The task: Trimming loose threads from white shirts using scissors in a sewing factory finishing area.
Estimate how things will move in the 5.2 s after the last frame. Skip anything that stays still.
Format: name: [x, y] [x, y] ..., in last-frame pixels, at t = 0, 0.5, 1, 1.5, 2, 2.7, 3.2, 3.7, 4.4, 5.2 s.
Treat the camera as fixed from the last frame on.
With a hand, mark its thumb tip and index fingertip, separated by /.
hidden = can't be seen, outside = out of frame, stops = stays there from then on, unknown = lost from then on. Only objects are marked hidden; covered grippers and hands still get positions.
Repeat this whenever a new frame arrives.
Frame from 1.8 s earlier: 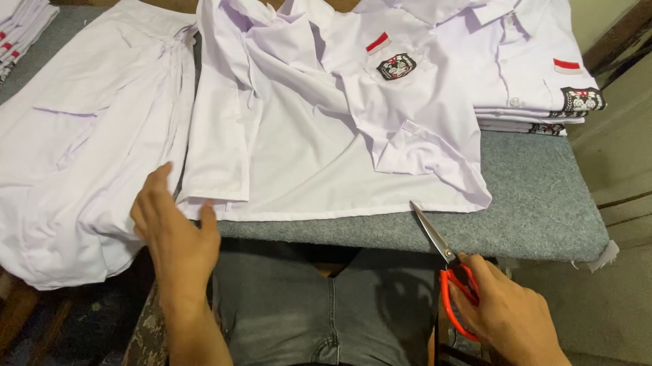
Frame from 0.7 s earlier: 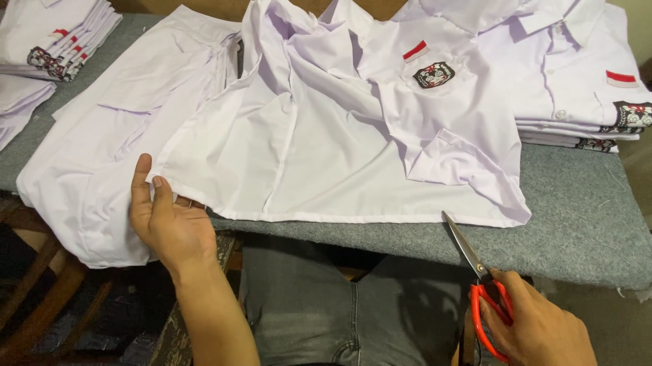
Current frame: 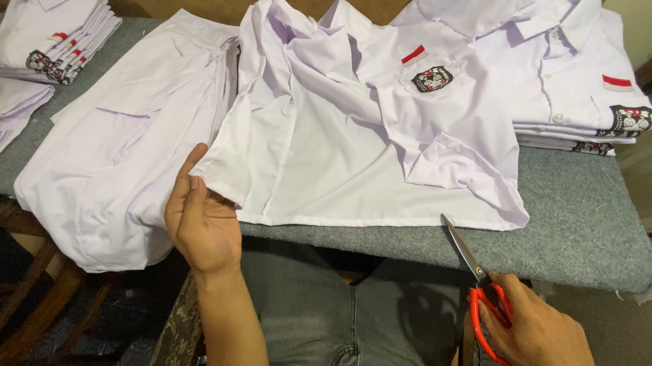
red-handled scissors: [482, 276] [480, 276] [479, 276] [480, 276] [481, 274] [481, 276] [479, 276] [480, 276] [482, 279] [496, 291]
unbuttoned white shirt with badge: [362, 126] [390, 123] [393, 129] [391, 126] [391, 126] [391, 126] [391, 126] [391, 128] [390, 130] [404, 133]
left hand: [197, 179]/[200, 147] [322, 202]/[328, 169] [380, 257]/[382, 223] [321, 238]/[310, 204] [288, 225]/[272, 194] [271, 223]/[283, 202] [328, 141]/[334, 111] [358, 160]/[358, 138] [443, 171]/[461, 148] [380, 218]/[399, 202]
right hand: [478, 308]/[495, 282] [476, 307]/[494, 285] [478, 308]/[493, 286] [479, 307]/[495, 293] [481, 309]/[497, 289] [480, 308]/[496, 298] [478, 306]/[496, 297] [473, 304]/[495, 302] [479, 307]/[494, 285] [492, 320]/[510, 286]

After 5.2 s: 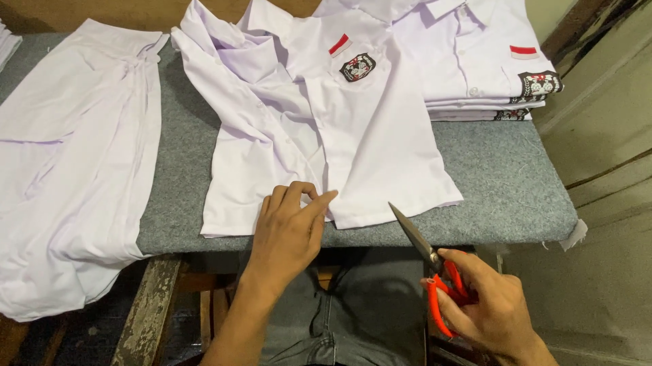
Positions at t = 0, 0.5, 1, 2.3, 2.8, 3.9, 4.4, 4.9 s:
red-handled scissors: [436, 262] [438, 256] [422, 256] [417, 260] [424, 261] [416, 258] [387, 229] [381, 229]
left hand: [318, 212]/[333, 193] [349, 203]/[355, 201] [333, 180]/[337, 177] [333, 204]/[337, 195] [350, 254]/[350, 230] [338, 168]/[338, 142] [336, 166]/[336, 157] [339, 171]/[335, 156]
right hand: [436, 290]/[447, 255] [439, 285]/[449, 251] [428, 286]/[434, 251] [424, 291]/[428, 255] [427, 291]/[433, 255] [415, 285]/[421, 253] [386, 249]/[384, 230] [382, 241]/[377, 248]

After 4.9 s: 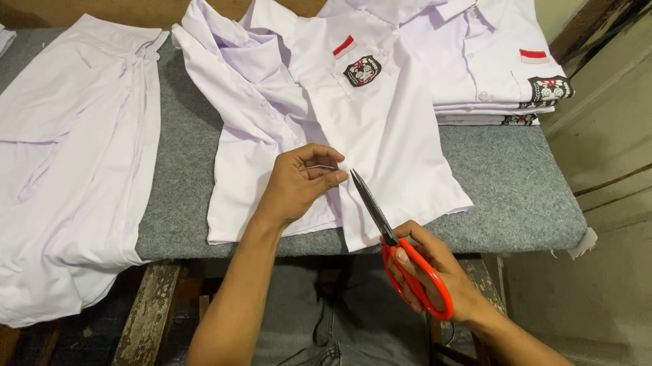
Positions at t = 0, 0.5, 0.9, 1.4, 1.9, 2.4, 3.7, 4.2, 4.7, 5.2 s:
red-handled scissors: [390, 238] [388, 237] [390, 236] [389, 234] [390, 234] [393, 235] [394, 233] [395, 233] [413, 236] [422, 223]
left hand: [346, 177]/[342, 161] [349, 180]/[346, 164] [351, 181]/[349, 166] [352, 182]/[351, 160] [352, 181]/[351, 160] [352, 183]/[355, 163] [353, 185]/[361, 169] [353, 185]/[358, 167] [349, 185]/[345, 156] [340, 172]/[351, 155]
right hand: [392, 250]/[386, 258] [391, 248]/[383, 256] [394, 247]/[385, 253] [393, 245]/[383, 252] [396, 245]/[386, 255] [398, 244]/[393, 256] [397, 241]/[396, 251] [398, 241]/[398, 251] [414, 252]/[409, 248] [419, 246]/[422, 225]

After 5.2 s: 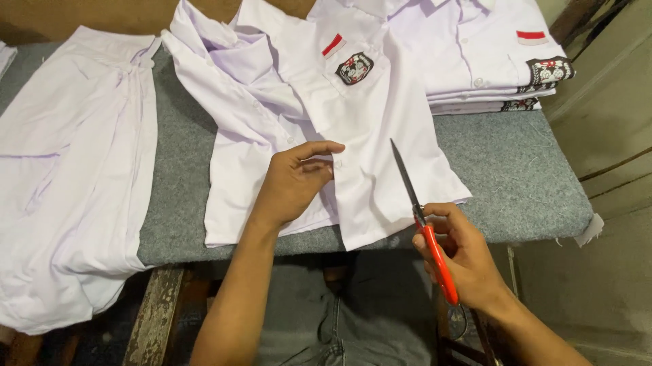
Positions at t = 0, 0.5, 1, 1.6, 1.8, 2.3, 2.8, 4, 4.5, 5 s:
red-handled scissors: [420, 217] [504, 165] [489, 170] [484, 164] stops
unbuttoned white shirt with badge: [323, 127] [327, 119] [324, 121] [315, 124] [315, 124] [306, 128] [305, 121] [288, 76] [299, 101] [310, 115]
left hand: [332, 169]/[343, 151] [385, 126]/[375, 137] [351, 161]/[360, 156] [234, 64]/[242, 26] [159, 13]/outside [192, 61]/[159, 22] [276, 112]/[294, 68] [64, 15]/outside [90, 41]/[133, 66] [238, 69]/[205, 30]
right hand: [416, 240]/[419, 219] [499, 182]/[518, 164] [498, 191]/[500, 171] [510, 131]/[504, 118] [436, 53]/[428, 48] outside [208, 15]/[228, 23] outside outside [276, 134]/[274, 135]

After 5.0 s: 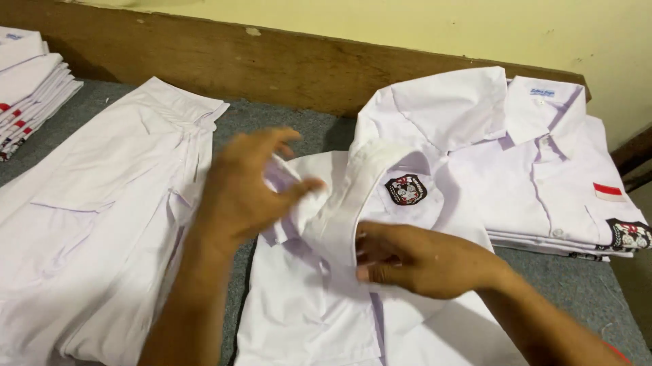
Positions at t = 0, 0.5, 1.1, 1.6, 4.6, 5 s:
red-handled scissors: [617, 353] [617, 353] [617, 353] [617, 353] outside [398, 333]
unbuttoned white shirt with badge: [377, 234] [378, 244] [373, 243] [372, 262] stops
left hand: [324, 188]/[296, 138] [344, 259]/[323, 182] [260, 288]/[290, 268] outside/[260, 350] [292, 289]/[299, 291] [301, 298]/[305, 287]
right hand: [356, 274]/[348, 266] [411, 174]/[436, 115] [509, 276]/[478, 251] outside/[441, 354] outside/[479, 356] outside/[406, 333]

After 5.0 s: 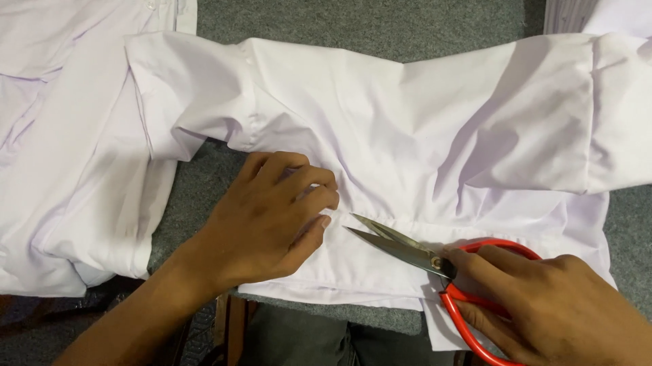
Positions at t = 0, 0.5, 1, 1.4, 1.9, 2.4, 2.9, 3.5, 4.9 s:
red-handled scissors: [440, 265] [421, 253] [421, 254] [419, 249] [435, 251] [488, 267] [537, 291] [460, 320] [332, 251]
left hand: [322, 219]/[328, 206] [318, 203]/[328, 206] [328, 202]/[328, 207] [329, 201]/[329, 206] [312, 205]/[317, 212] [134, 266]/[134, 274] [180, 271]/[184, 263] [219, 233]/[220, 239] [218, 220]/[223, 227]
right hand: [467, 309]/[451, 265] [455, 297]/[432, 247] [457, 296]/[434, 244] [450, 291]/[435, 244] [469, 290]/[443, 244] [494, 298]/[484, 256] [520, 304]/[517, 262] [514, 335]/[467, 298] [370, 287]/[346, 240]

